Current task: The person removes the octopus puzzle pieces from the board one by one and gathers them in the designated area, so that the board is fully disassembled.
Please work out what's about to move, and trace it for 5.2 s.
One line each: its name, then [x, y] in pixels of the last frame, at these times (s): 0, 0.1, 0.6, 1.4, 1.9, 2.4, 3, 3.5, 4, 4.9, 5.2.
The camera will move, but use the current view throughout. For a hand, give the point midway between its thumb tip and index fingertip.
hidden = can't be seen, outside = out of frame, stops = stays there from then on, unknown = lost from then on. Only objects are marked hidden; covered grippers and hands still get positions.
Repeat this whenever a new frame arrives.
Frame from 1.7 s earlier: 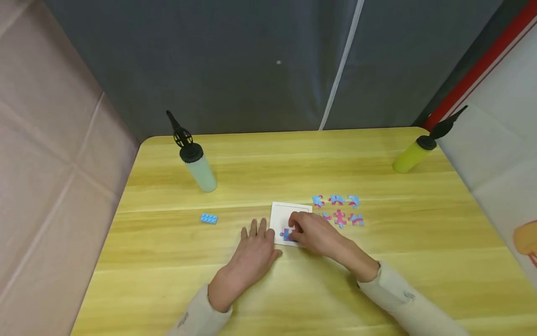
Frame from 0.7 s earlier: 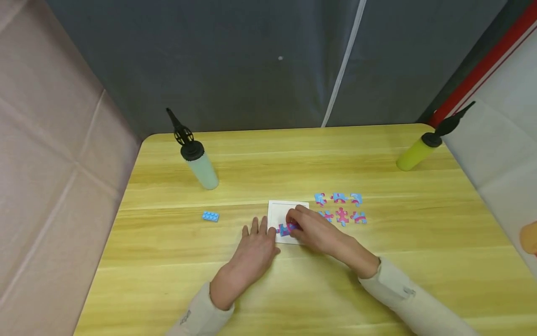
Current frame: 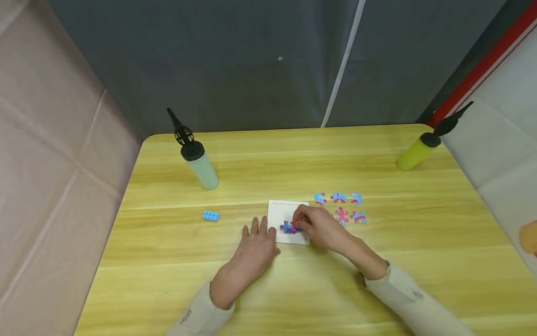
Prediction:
blue and pink jigsaw edge piece: [288, 228] [289, 228] [294, 229] [308, 231] [313, 231] [321, 232] [331, 233] [340, 234] [345, 235] [344, 236] hidden
right hand: [294, 225] [296, 225] [302, 227] [314, 229] [320, 230] [328, 230] [339, 231] [347, 231] [353, 232] [345, 230] [328, 226]

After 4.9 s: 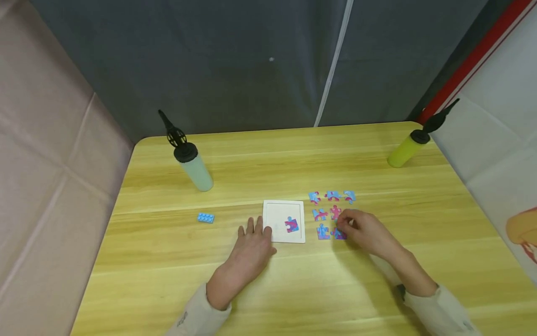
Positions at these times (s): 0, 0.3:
right hand: [339, 228] [323, 224]

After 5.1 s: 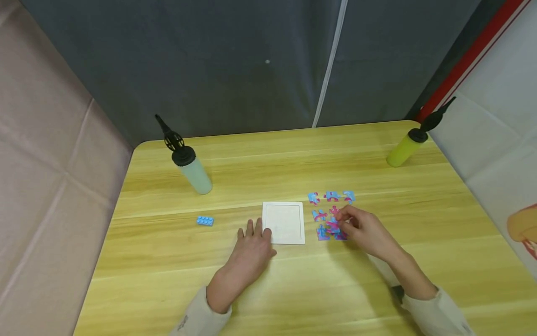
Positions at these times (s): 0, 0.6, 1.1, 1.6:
blue and pink jigsaw corner piece: [333, 227] [341, 228] [349, 232] [356, 233]
right hand: [340, 225] [350, 229] [356, 231] [362, 232]

